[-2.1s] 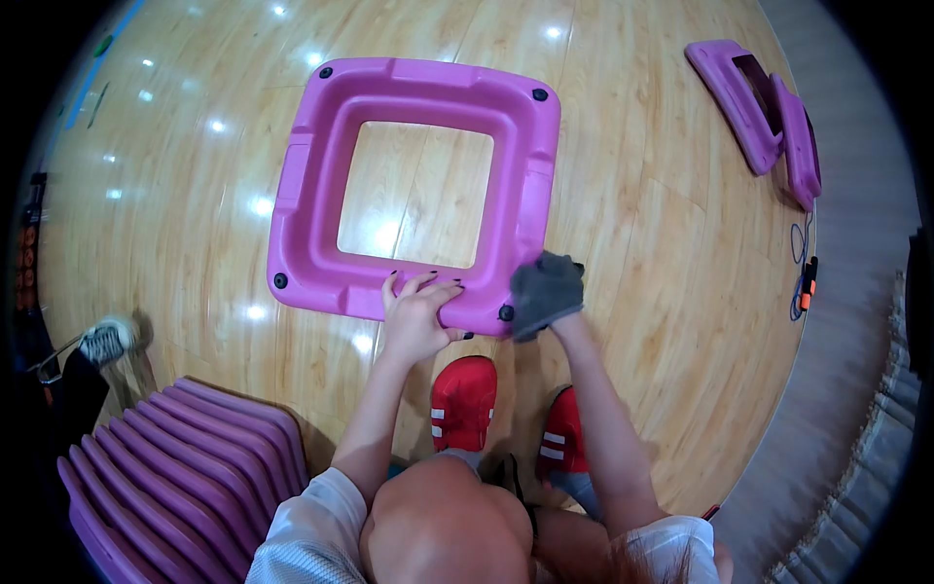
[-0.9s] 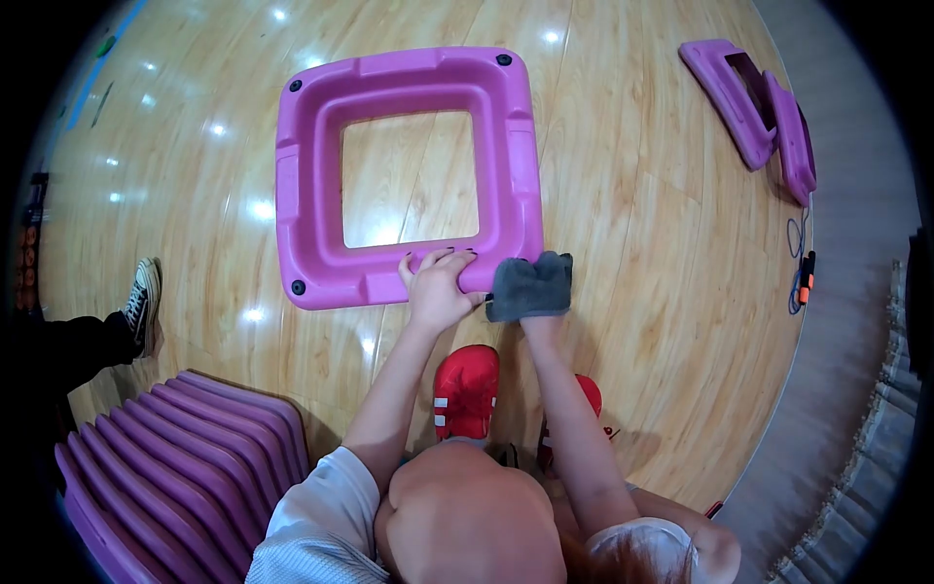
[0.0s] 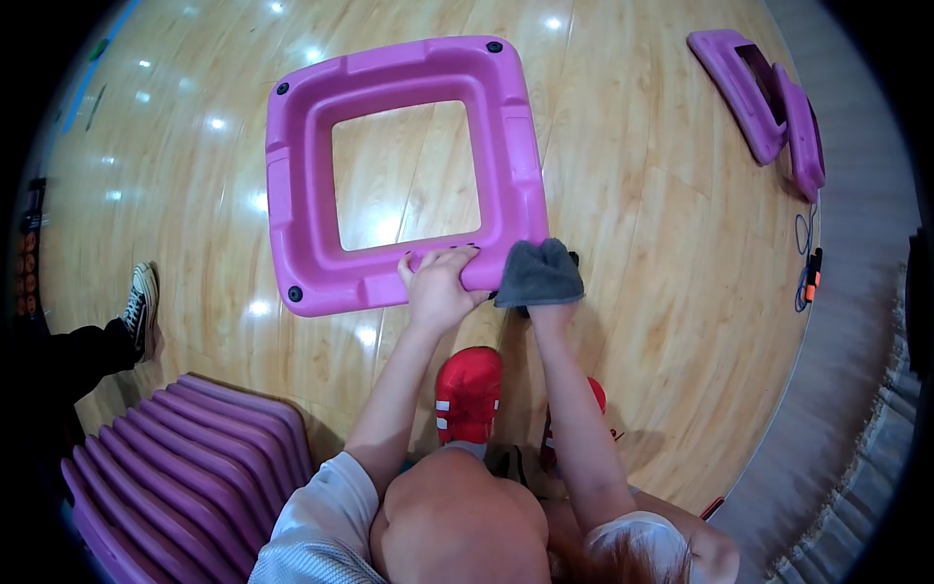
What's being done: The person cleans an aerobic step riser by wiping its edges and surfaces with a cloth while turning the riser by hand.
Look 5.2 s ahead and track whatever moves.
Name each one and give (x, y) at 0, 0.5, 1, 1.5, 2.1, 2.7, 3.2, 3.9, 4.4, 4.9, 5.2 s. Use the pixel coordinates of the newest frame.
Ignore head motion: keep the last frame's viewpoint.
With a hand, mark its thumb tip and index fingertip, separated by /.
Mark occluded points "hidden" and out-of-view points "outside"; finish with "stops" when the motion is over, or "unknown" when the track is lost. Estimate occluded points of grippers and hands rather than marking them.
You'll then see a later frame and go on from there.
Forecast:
purple step riser: (406, 174) (408, 173) (408, 176) (415, 176) (423, 174) (436, 179) stops
dark gray cloth: (540, 274) (549, 281) (546, 287) (551, 285) (517, 280) (552, 260) (554, 246) (559, 270) (591, 249) (519, 275) (542, 269)
left hand: (486, 293)/(473, 253) (486, 294)/(475, 251) (491, 293)/(477, 249) (437, 305)/(431, 259) (435, 308)/(421, 269) (478, 307)/(460, 271) (480, 307)/(458, 272) (486, 302)/(465, 267) (487, 302)/(465, 268) (483, 301)/(466, 267) (478, 312)/(468, 265)
right hand: (528, 253)/(537, 260) (531, 256)/(538, 252) (525, 268)/(532, 275) (552, 253)/(556, 265) (522, 263)/(515, 272) (552, 230)/(552, 243) (540, 227)/(553, 234) (554, 251)/(564, 249) (587, 233)/(589, 229) (487, 295)/(488, 266) (521, 276)/(522, 245)

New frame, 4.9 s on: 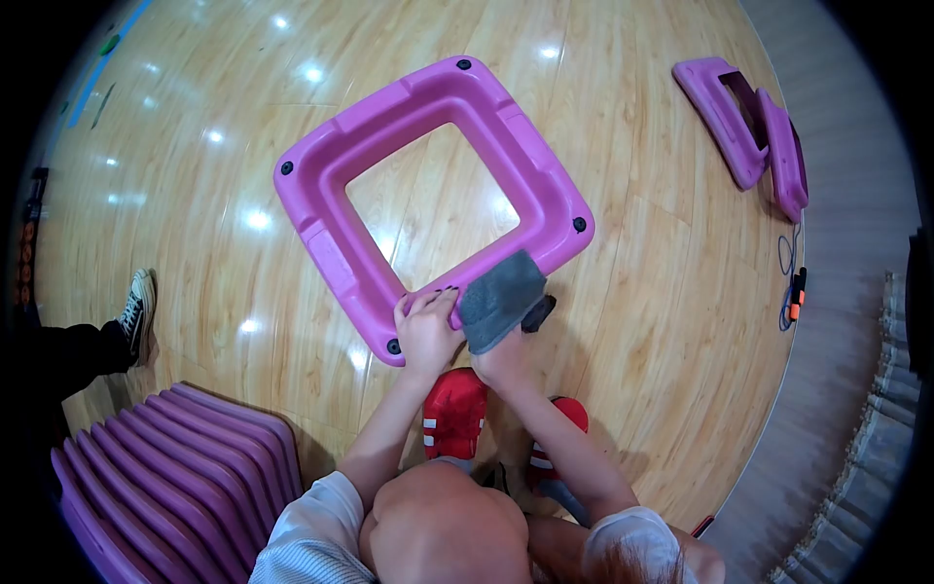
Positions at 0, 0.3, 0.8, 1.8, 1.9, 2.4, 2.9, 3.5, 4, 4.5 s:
dark gray cloth: (504, 299) (525, 293) (515, 292) (533, 283) (527, 288) (522, 281) (517, 283) (526, 286) (513, 283) (536, 292)
left hand: (470, 324)/(454, 291) (465, 333)/(456, 289) (467, 332)/(445, 270) (480, 327)/(453, 266) (480, 326)/(458, 273) (481, 324)/(467, 287) (480, 326)/(465, 291) (484, 323)/(468, 289) (485, 325)/(465, 288) (400, 358)/(416, 311)
right hand: (473, 318)/(475, 291) (505, 301)/(507, 272) (489, 304)/(490, 273) (520, 284)/(519, 266) (529, 287)/(530, 281) (534, 247)/(541, 260) (506, 273)/(513, 277) (521, 263)/(529, 269) (508, 283)/(513, 288) (535, 262)/(541, 263)

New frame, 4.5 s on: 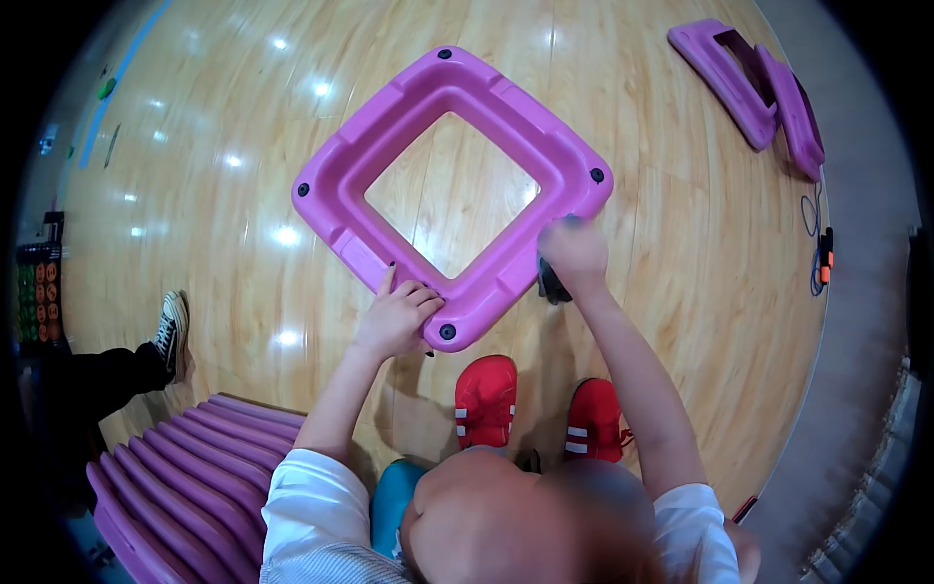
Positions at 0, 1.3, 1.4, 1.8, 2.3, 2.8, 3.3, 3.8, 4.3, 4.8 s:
purple step riser: (451, 196) (452, 196) (451, 194) (446, 192) (444, 192) (445, 187) (451, 185) (493, 183) (501, 177) (509, 149)
dark gray cloth: (555, 270) (586, 250) (573, 263) (564, 264) (554, 263) (562, 274) (570, 277) (592, 244) (636, 235) (628, 215)
left hand: (426, 348)/(437, 301) (509, 340)/(498, 298) (509, 338)/(497, 297) (514, 332)/(500, 291) (516, 328)/(502, 288) (504, 318)/(497, 279) (458, 313)/(460, 271) (487, 311)/(477, 261) (441, 299)/(451, 277) (474, 293)/(504, 254)
right hand: (550, 241)/(556, 241) (564, 252)/(572, 260) (552, 278)/(561, 285) (532, 287)/(541, 287) (533, 287)/(543, 288) (531, 299)/(540, 300) (559, 281)/(569, 288) (556, 259)/(566, 266) (569, 243)/(578, 250) (625, 233)/(631, 244)

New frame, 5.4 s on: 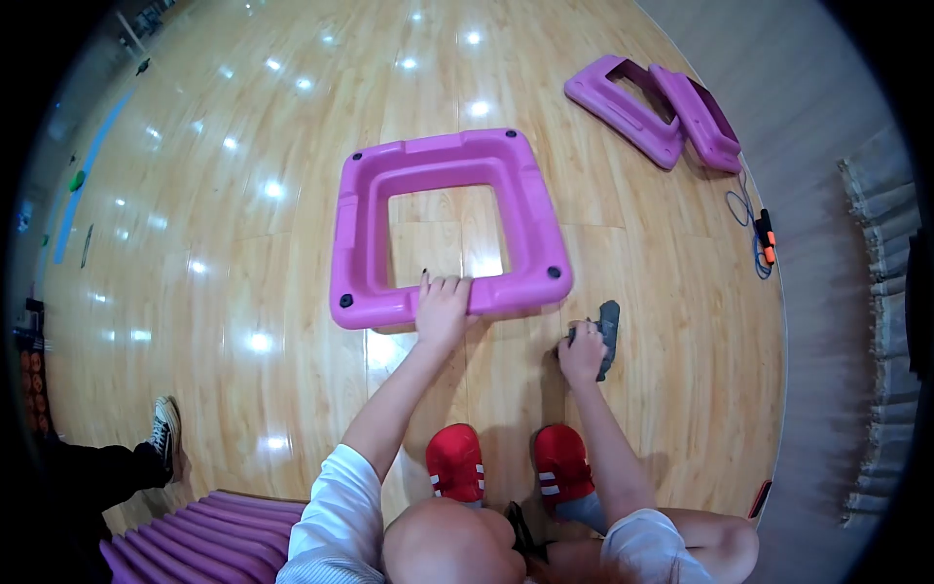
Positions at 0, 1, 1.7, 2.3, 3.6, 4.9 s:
purple step riser: (448, 229) (433, 249) (414, 239) (444, 204) (474, 160) (474, 160)
dark gray cloth: (603, 339) (592, 346) (592, 346) (607, 329) (683, 167) (684, 161)
purple step riser: (628, 108) (628, 108) (628, 108) (628, 108) (624, 107) (593, 126)
left hand: (471, 315)/(467, 283) (408, 328)/(414, 322) (453, 315)/(447, 282) (513, 155)/(514, 121) (631, 119)/(627, 103) (621, 150)/(611, 140)
right hand: (570, 339)/(581, 327) (486, 345)/(490, 293) (480, 332)/(480, 280) (603, 333)/(595, 317) (683, 147)/(680, 163) (705, 148)/(690, 146)

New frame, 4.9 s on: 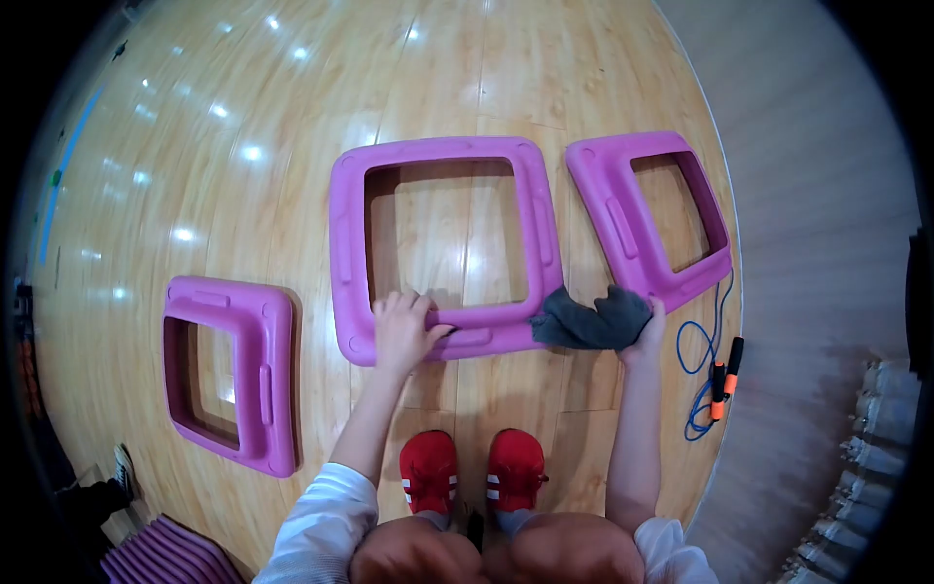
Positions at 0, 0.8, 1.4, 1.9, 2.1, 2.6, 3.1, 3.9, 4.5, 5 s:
dark gray cloth: (591, 320) (541, 299) (547, 274) (536, 287) (501, 307) (545, 287) (536, 274) (528, 303) (535, 307) (540, 300)
left hand: (447, 325)/(428, 311) (432, 344)/(421, 336) (440, 338)/(427, 334) (440, 336)/(424, 330) (435, 335)/(419, 328) (441, 336)/(423, 329) (432, 341)/(423, 329) stops
right hand: (647, 294)/(619, 287) (506, 329)/(509, 308) (514, 304)/(508, 294) (484, 302)/(494, 293) (436, 321)/(442, 317) (508, 287)/(513, 281) (528, 277)/(536, 273) (480, 307)/(484, 296) (499, 328)/(507, 310) (523, 318)/(525, 309)

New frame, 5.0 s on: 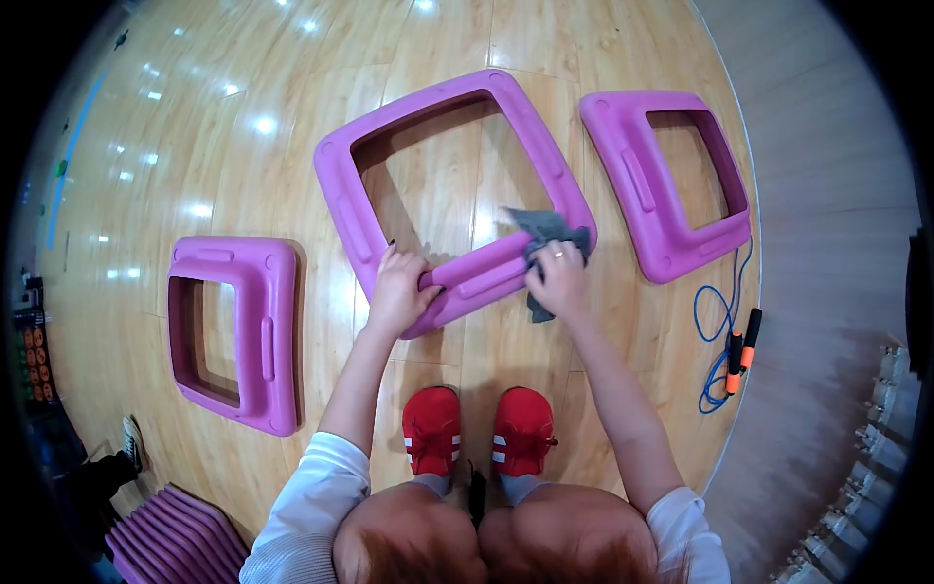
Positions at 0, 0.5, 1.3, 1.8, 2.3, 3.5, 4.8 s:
dark gray cloth: (552, 248) (517, 288) (516, 297) (536, 262) (545, 259) (468, 283) (436, 265)
purple step riser: (454, 193) (453, 193) (450, 196) (450, 197) (452, 192) (423, 200) (432, 182)
left hand: (434, 287)/(428, 273) (432, 287)/(428, 273) (434, 285)/(427, 272) (430, 291)/(429, 273) (430, 291)/(426, 275) (444, 312)/(452, 281) (428, 306)/(428, 277)
right hand: (534, 268)/(536, 258) (452, 330)/(452, 320) (476, 342)/(473, 338) (488, 254)/(487, 239) (519, 235)/(524, 227) (484, 234)/(475, 222) (508, 249)/(507, 240)

